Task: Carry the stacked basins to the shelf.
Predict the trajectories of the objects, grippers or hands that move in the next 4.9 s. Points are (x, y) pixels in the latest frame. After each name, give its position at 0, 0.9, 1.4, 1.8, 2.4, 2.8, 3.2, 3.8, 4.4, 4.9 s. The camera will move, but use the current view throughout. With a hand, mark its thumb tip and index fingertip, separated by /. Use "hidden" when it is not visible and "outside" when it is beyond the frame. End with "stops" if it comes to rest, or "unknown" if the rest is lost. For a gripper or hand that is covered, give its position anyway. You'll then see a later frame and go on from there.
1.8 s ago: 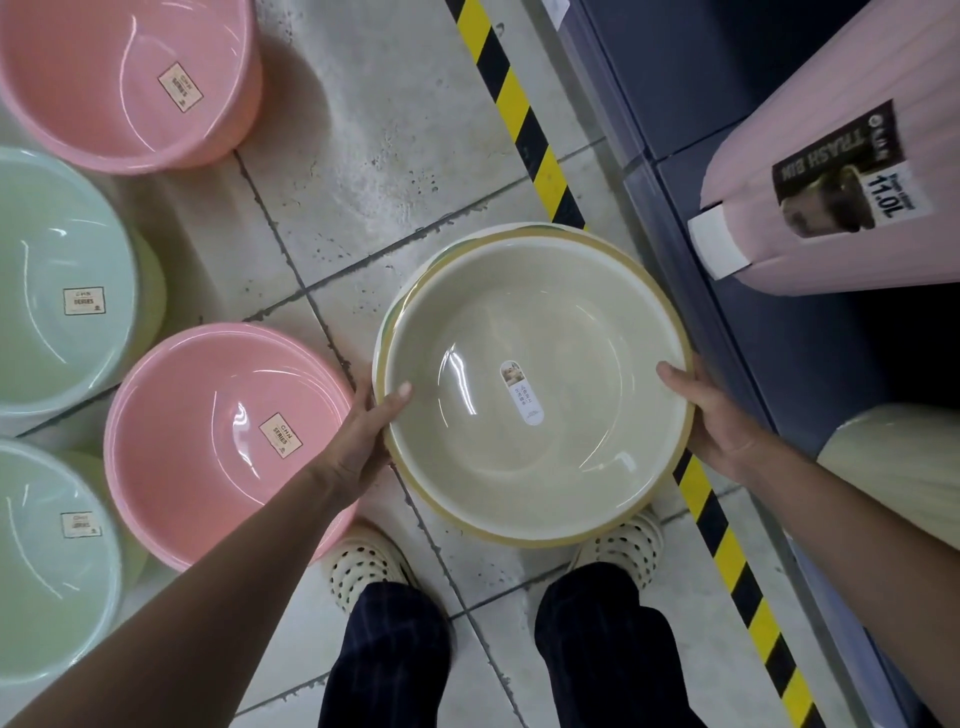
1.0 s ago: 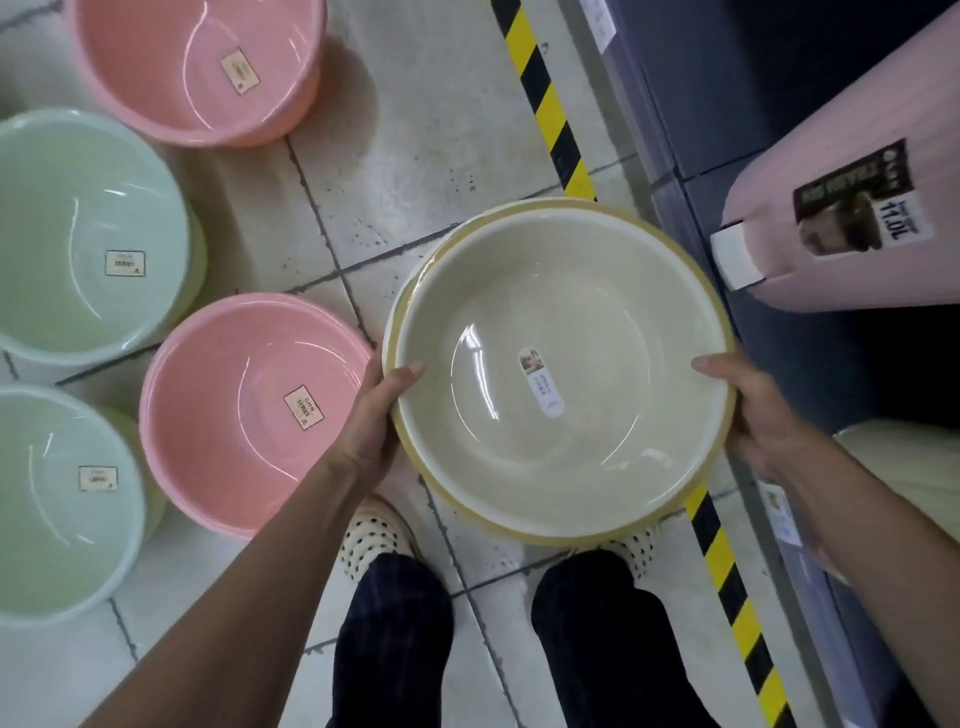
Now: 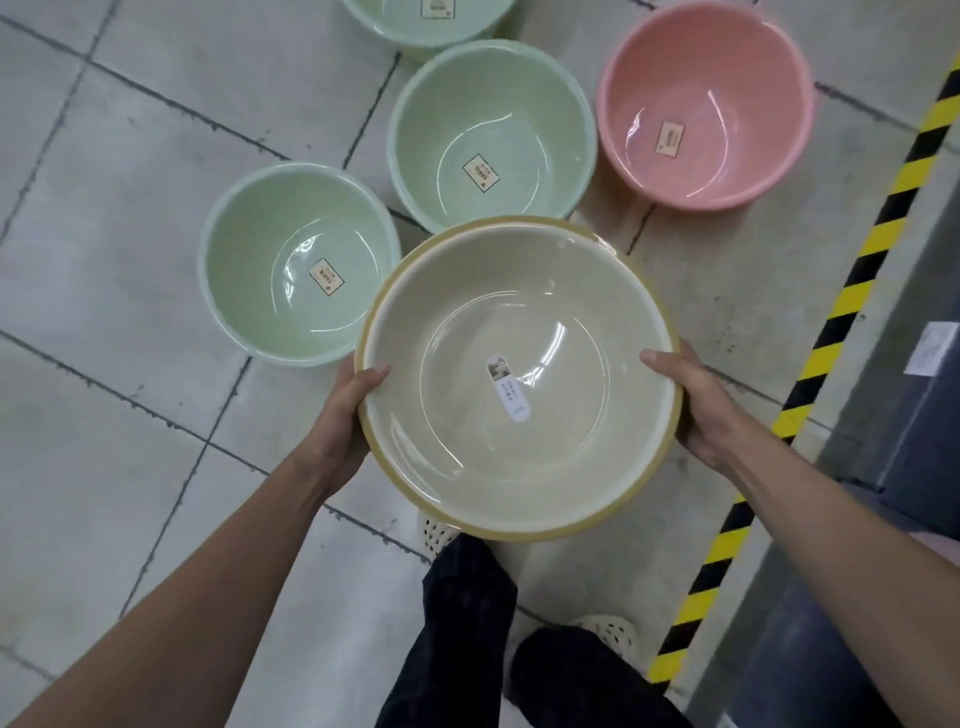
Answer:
stack of cream basins with yellow rims: (519, 377) (495, 368) (497, 369) (464, 382) (277, 344) (235, 279) (211, 256) (250, 253) (274, 266) (275, 267)
left hand: (391, 371)/(398, 351) (403, 378)/(398, 363) (409, 379)/(414, 370) (361, 422)/(369, 404) (99, 392)/(128, 375) (55, 322)/(96, 314) (71, 295)/(87, 284) (140, 276)/(161, 274) (175, 286)/(197, 287) (180, 293)/(198, 287)
right hand: (635, 359)/(629, 333) (601, 312)/(567, 329) (573, 331)/(569, 336) (572, 314)/(563, 321) (418, 220)/(413, 235) (356, 158)/(358, 185) (312, 162)/(326, 199) (339, 194)/(324, 210) (341, 209)/(338, 217) (344, 209)/(340, 215)

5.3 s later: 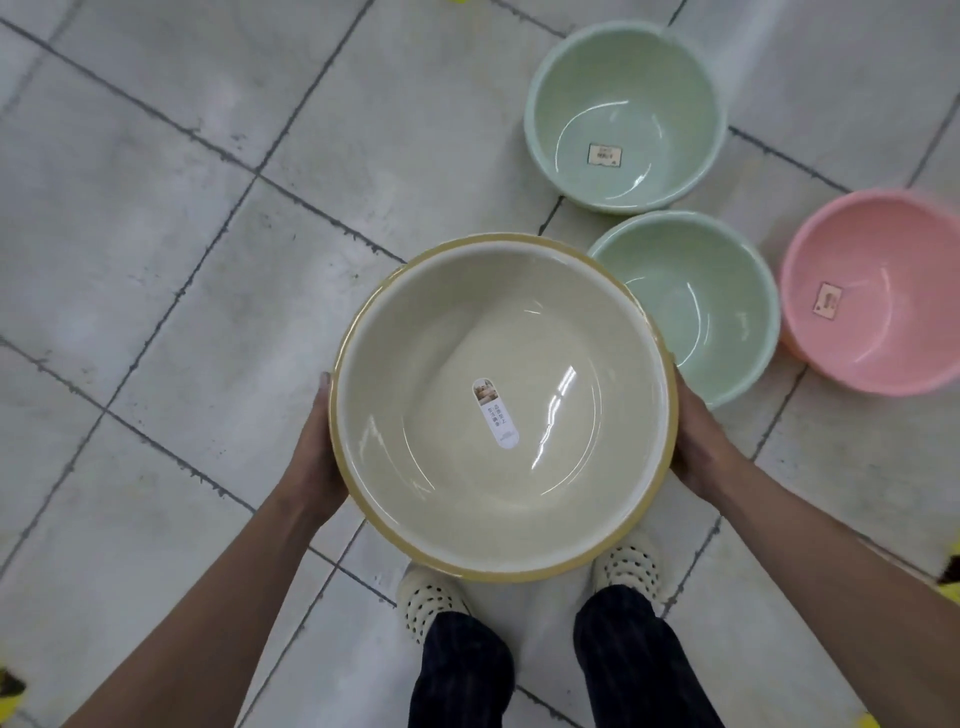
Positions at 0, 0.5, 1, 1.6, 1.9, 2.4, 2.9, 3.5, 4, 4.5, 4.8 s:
stack of cream basins with yellow rims: (502, 407) (760, 279) (836, 267) (740, 288) (724, 301) (707, 309) (735, 300) outside outside outside outside
left hand: (350, 378)/(395, 379) (556, 213)/(611, 210) (673, 187)/(719, 193) (648, 223)/(673, 230) (622, 210)/(647, 242) (632, 260)/(641, 257) (650, 229)/(649, 235) outside outside (935, 153)/(904, 182) (906, 175)/(885, 193)
right hand: (646, 352)/(614, 366) outside/(920, 246) outside (867, 315)/(806, 328) (843, 322)/(795, 321) (790, 336)/(777, 339) (868, 321)/(834, 320) outside outside outside outside

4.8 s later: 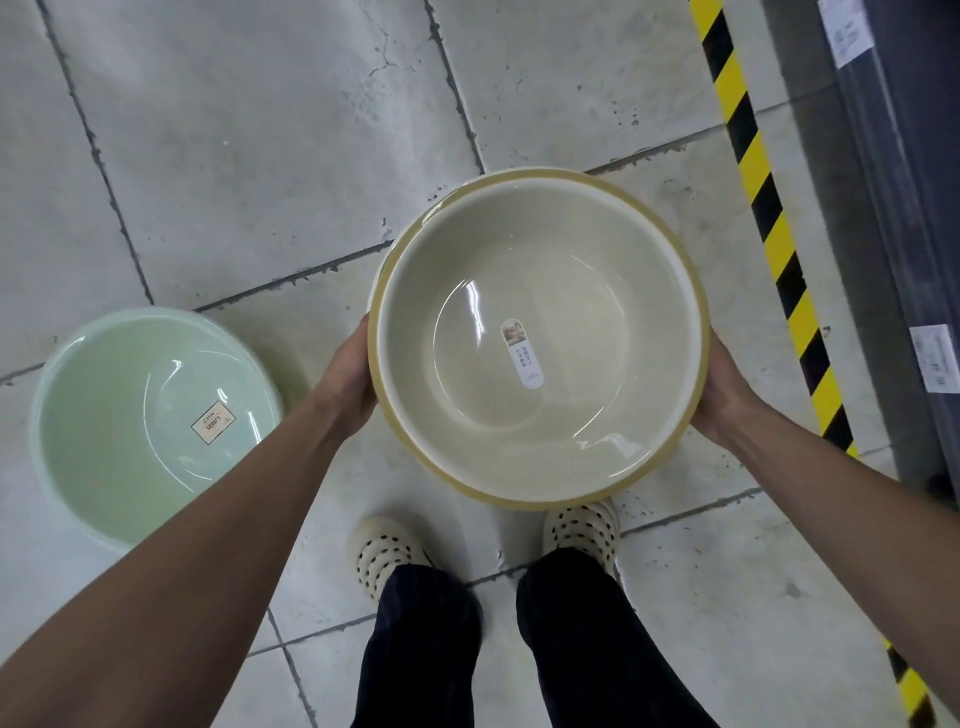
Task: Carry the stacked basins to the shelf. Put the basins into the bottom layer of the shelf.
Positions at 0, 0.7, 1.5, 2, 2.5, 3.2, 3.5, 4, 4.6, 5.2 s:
stack of cream basins with yellow rims: (538, 338) (531, 340) outside outside outside (72, 474) (82, 470) (34, 475) hidden hidden
left hand: (404, 314)/(419, 316) (399, 323)/(417, 327) outside outside outside outside/(2, 559) outside/(24, 551) outside unknown
right hand: (654, 325)/(636, 322) (654, 319)/(640, 321) (245, 173)/(232, 216) outside outside/(37, 367) (77, 350)/(118, 364) (99, 347)/(95, 376) (61, 346)/(74, 363) unknown

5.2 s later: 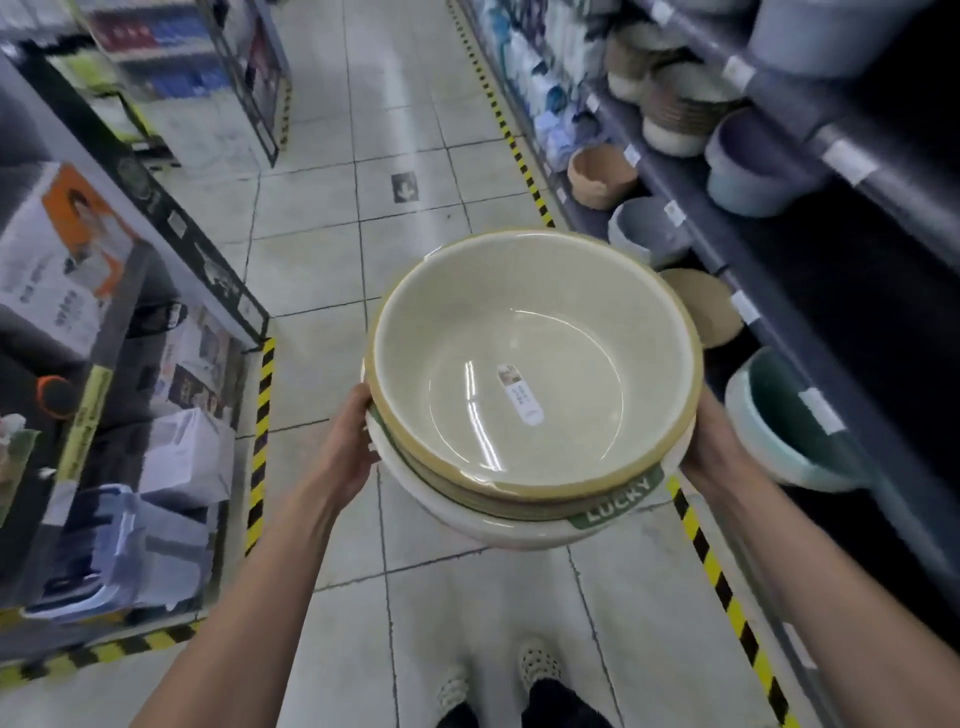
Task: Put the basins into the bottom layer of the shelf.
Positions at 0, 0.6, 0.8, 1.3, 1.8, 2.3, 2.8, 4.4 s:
stack of cream basins with yellow rims: (533, 383) (941, 704) outside outside outside (829, 682) (820, 646) (901, 610)
left hand: (378, 376)/(406, 386) (758, 512)/(767, 528) (949, 695)/(919, 710) outside (887, 605)/(876, 622) (779, 561)/(776, 575) (775, 549)/(790, 572) (872, 535)/(881, 555)
right hand: (673, 365)/(642, 358) outside outside outside outside outside outside outside

